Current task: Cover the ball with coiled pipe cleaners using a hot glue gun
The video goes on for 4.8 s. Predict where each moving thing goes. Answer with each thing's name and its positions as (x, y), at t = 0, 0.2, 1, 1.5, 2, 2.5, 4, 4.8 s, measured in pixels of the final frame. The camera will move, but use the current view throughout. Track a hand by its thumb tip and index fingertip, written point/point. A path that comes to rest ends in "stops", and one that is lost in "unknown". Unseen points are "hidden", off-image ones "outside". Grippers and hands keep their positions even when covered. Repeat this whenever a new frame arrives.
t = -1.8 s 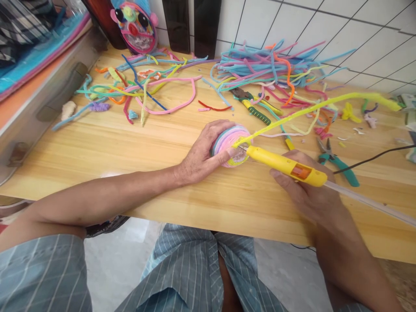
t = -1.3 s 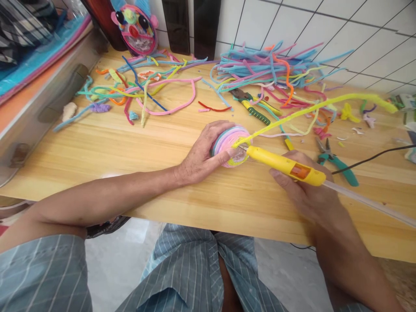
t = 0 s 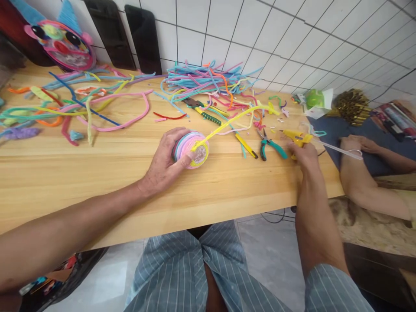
long yellow pipe cleaner: (231, 120) (229, 123) (199, 146) (198, 146) (195, 143) stops
left hand: (193, 158)/(189, 133) (194, 157)/(190, 133) (196, 157)/(195, 132) (195, 155)/(194, 133) (192, 150)/(192, 132) (190, 146)/(191, 133) stops

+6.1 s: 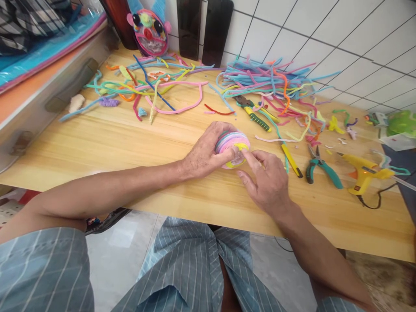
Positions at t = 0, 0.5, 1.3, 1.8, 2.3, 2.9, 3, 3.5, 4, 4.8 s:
right hand: (239, 169)/(241, 147) (241, 168)/(240, 147) (254, 163)/(241, 153) (253, 163)/(241, 153) (254, 162)/(241, 153) (254, 165)/(239, 154) (253, 165)/(238, 156) (253, 164)/(239, 155) (243, 166)/(243, 148) (246, 166)/(241, 151)

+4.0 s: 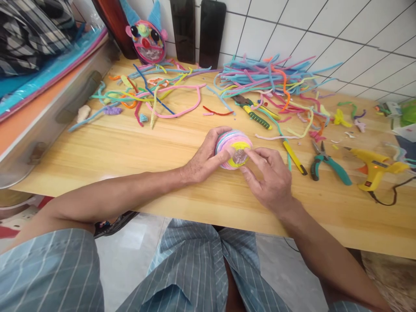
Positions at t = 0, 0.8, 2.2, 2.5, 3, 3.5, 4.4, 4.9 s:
yellow hot glue gun: (376, 165) (376, 165) (376, 165) (376, 165) (376, 165) (376, 165) (376, 165) (411, 148)
long yellow pipe cleaner: (241, 146) (240, 150) (242, 150) (241, 149) (242, 148) (243, 147) (259, 145) (254, 130)
left hand: (233, 151)/(230, 131) (238, 151)/(230, 135) (237, 155)/(234, 133) (236, 153)/(230, 132) (235, 153)/(231, 133) (240, 153)/(232, 133) (233, 153)/(230, 130) (232, 139)/(228, 123)
right hand: (243, 165)/(242, 147) (246, 166)/(240, 150) (252, 160)/(237, 154) stops

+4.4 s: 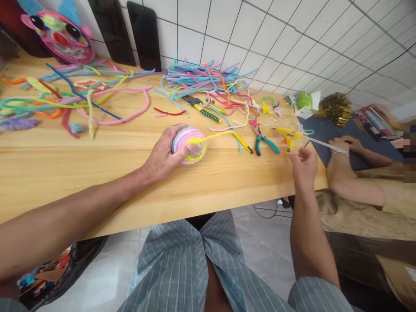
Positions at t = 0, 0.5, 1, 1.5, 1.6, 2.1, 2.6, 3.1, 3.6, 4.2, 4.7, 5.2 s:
pipe-cleaner-covered ball: (190, 145) (187, 138) (183, 136) (184, 138) stops
yellow hot glue gun: (291, 136) (296, 122) (232, 137) (224, 141) (225, 141) (225, 142) (224, 144) (224, 144) (224, 146) stops
long yellow pipe cleaner: (211, 136) (203, 124) (199, 123) (202, 124) stops
left hand: (191, 147)/(185, 128) (186, 134)/(181, 121) (184, 132)/(176, 120) (186, 133)/(179, 123) stops

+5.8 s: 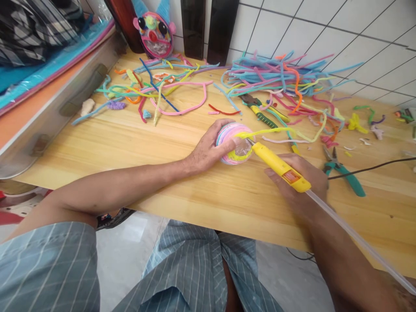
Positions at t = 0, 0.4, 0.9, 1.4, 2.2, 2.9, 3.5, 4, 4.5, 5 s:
yellow hot glue gun: (280, 166) (279, 167) (281, 166) (284, 166) (287, 163) stops

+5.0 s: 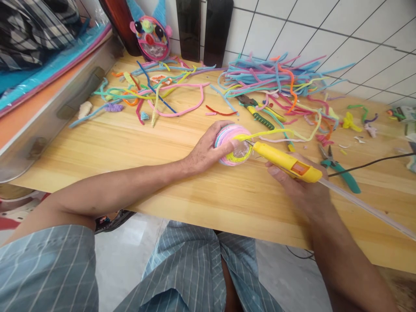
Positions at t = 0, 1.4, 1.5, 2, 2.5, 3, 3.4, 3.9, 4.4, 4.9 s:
pipe-cleaner-covered ball: (234, 145) (229, 148) (233, 148) (235, 149) (235, 149) (235, 150) (233, 150) (236, 150) stops
yellow hot glue gun: (287, 162) (383, 167) (389, 167) stops
long yellow pipe cleaner: (259, 133) (258, 138) (260, 139) (246, 145) (246, 146) (245, 148) (244, 146) (245, 147) (246, 151) (246, 151)
left hand: (239, 143)/(234, 126) (237, 149)/(230, 128) (238, 150)/(231, 129) (239, 152)/(233, 129) (239, 153)/(233, 130) (240, 153)/(233, 131) (242, 151)/(231, 133) (243, 149)/(234, 134) (243, 167)/(243, 131) (242, 166)/(241, 133)

